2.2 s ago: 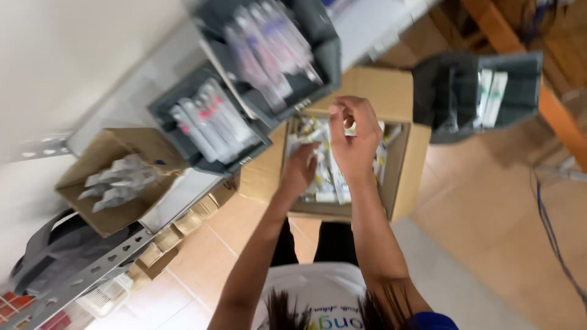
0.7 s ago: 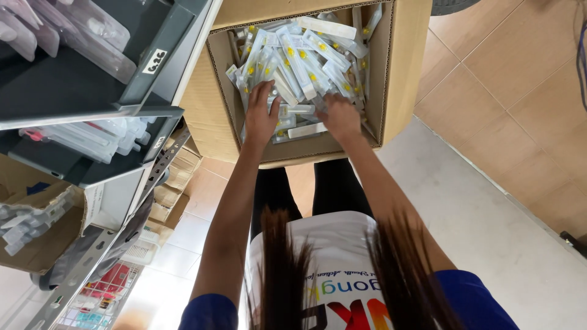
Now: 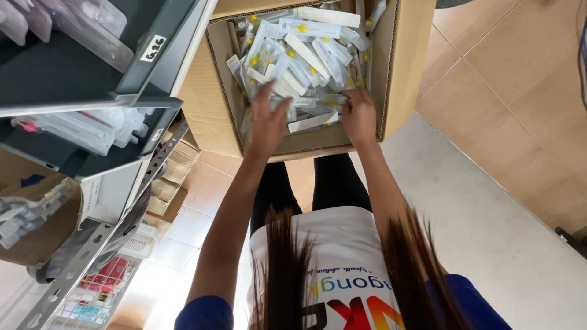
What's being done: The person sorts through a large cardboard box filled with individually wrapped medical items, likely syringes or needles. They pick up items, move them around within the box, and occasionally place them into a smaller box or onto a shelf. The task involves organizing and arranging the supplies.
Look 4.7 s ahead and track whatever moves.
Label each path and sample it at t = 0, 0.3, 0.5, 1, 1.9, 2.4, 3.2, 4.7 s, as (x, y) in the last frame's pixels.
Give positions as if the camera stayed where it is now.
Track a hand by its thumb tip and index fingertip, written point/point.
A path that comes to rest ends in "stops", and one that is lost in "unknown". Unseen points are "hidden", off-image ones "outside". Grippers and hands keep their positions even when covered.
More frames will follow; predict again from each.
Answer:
left hand: (285, 108)/(290, 98) (309, 116)/(305, 117) (306, 110)/(302, 107) (286, 100)/(283, 91) (285, 98)/(278, 88) (284, 96)/(275, 86) (293, 95)/(304, 80) (290, 115)/(297, 105)
right hand: (347, 102)/(346, 92) (342, 115)/(338, 103) (347, 113)/(344, 102) (339, 116)/(338, 99) (312, 124)/(323, 100) (297, 141)/(302, 118) (300, 127)/(301, 104) (324, 125)/(332, 126)

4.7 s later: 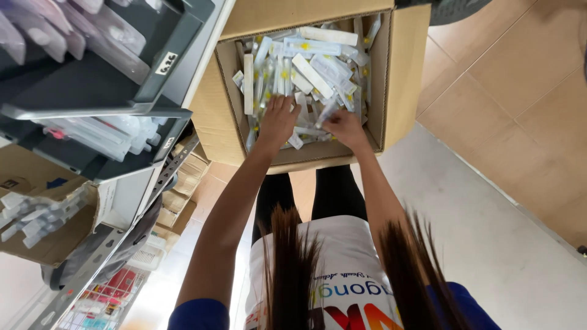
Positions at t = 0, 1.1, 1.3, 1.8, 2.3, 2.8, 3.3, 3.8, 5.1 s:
clear needle packet with purple hub: (327, 112) outside outside outside outside outside outside stops
left hand: (291, 115)/(297, 105) outside outside outside outside outside (142, 303)/(151, 281) (239, 228)/(244, 218) (265, 174)/(273, 161)
right hand: (325, 123)/(332, 124) outside outside outside outside (47, 255)/(56, 231) (219, 212)/(217, 201) (265, 224)/(267, 214) (271, 204)/(273, 202)

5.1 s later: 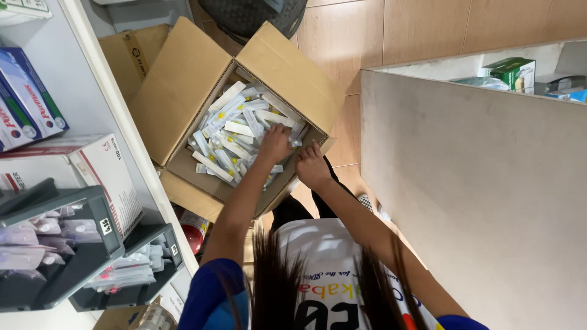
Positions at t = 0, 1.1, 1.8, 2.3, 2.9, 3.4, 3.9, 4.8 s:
bunch of needle packets with yellow hubs: hidden (249, 135) (247, 198) (254, 241) (260, 239) (256, 220) (255, 203) hidden
left hand: (288, 144)/(288, 131) (261, 144)/(241, 130) (245, 188)/(245, 173) (249, 243)/(249, 217) (236, 242)/(240, 221) (227, 222)/(238, 212) (222, 208)/(243, 199) (264, 164)/(261, 151)
right hand: (300, 163)/(302, 161) (299, 170)/(302, 165) (256, 227)/(262, 198) (262, 269)/(262, 261) (265, 263)/(271, 258) (259, 242)/(272, 230) (258, 226)/(271, 209) (295, 202)/(283, 182)

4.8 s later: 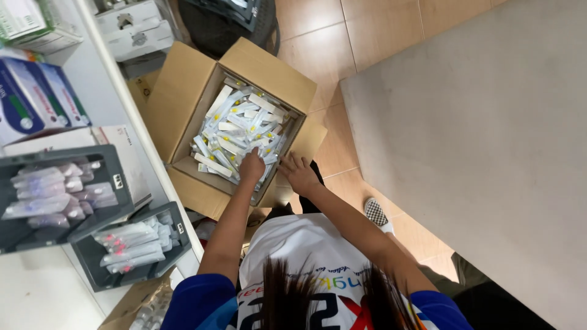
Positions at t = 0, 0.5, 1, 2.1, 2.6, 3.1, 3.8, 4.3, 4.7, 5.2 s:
white-backed needle packet with yellow hub: hidden hidden hidden hidden (273, 155) (260, 135) hidden hidden hidden hidden
left hand: (260, 159)/(256, 150) (282, 150)/(281, 147) (278, 161)/(267, 135) (271, 150)/(268, 150) (263, 149)/(267, 153) (249, 128)/(245, 130) (261, 130)/(262, 114) (268, 127)/(254, 109) (259, 111)/(258, 105) (255, 128)/(253, 126)
right hand: (294, 180)/(279, 165) (296, 172)/(283, 162) (301, 168)/(288, 155) (302, 167)/(291, 154) (292, 165)/(289, 158) (289, 147)/(289, 131) (291, 140)/(288, 132) (291, 141)/(289, 135) (291, 142)/(288, 133) (282, 140)/(278, 133)

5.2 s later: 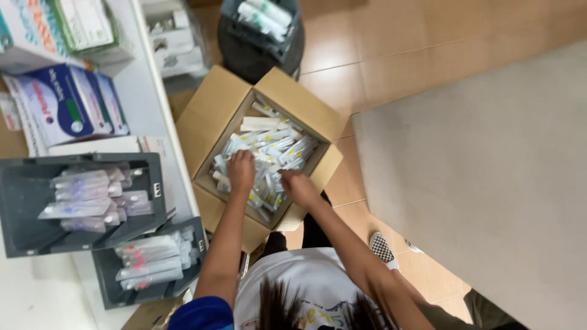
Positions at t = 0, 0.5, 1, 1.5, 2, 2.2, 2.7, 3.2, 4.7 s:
white-backed needle packet with yellow hub: hidden hidden (250, 174) (254, 180) (238, 183) (236, 182) (251, 196) hidden hidden
clear needle packet with yellow hub: hidden hidden hidden hidden (257, 198) (258, 190) (256, 185) hidden hidden
left hand: (255, 159)/(253, 157) (256, 177)/(251, 174) (248, 177)/(233, 159) (254, 185)/(247, 183) (240, 194)/(240, 191) (238, 195)/(240, 192) (250, 203)/(255, 198) (256, 196)/(247, 188) (268, 171)/(259, 163)
right hand: (283, 179)/(280, 170) (280, 199)/(277, 191) (297, 200)/(293, 193) (283, 191)/(280, 185) (267, 197)/(265, 196) (273, 202)/(272, 197) (272, 193)/(272, 188) (276, 193)/(282, 182) (286, 186)/(287, 181)

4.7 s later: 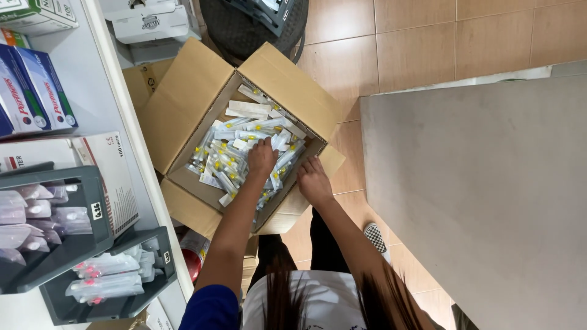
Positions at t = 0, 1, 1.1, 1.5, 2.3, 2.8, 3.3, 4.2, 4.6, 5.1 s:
white-backed needle packet with yellow hub: hidden hidden hidden hidden (259, 157) (265, 180) hidden hidden hidden hidden
left hand: (277, 152)/(269, 142) (264, 148)/(266, 126) (272, 148)/(278, 129) (290, 161)/(292, 155) (271, 174)/(259, 160) (260, 193)/(257, 182) (251, 174)/(226, 162) (287, 144)/(297, 132) (281, 141)/(285, 131) (282, 139)/(284, 135)
right hand: (298, 175)/(299, 169) (300, 172)/(302, 168) (300, 171)/(302, 167) (298, 171)/(300, 164) (290, 181)/(292, 176) (274, 198)/(278, 197) (290, 192)/(290, 189) (295, 189)/(293, 182) (294, 190)/(291, 184) (300, 186)/(298, 178)

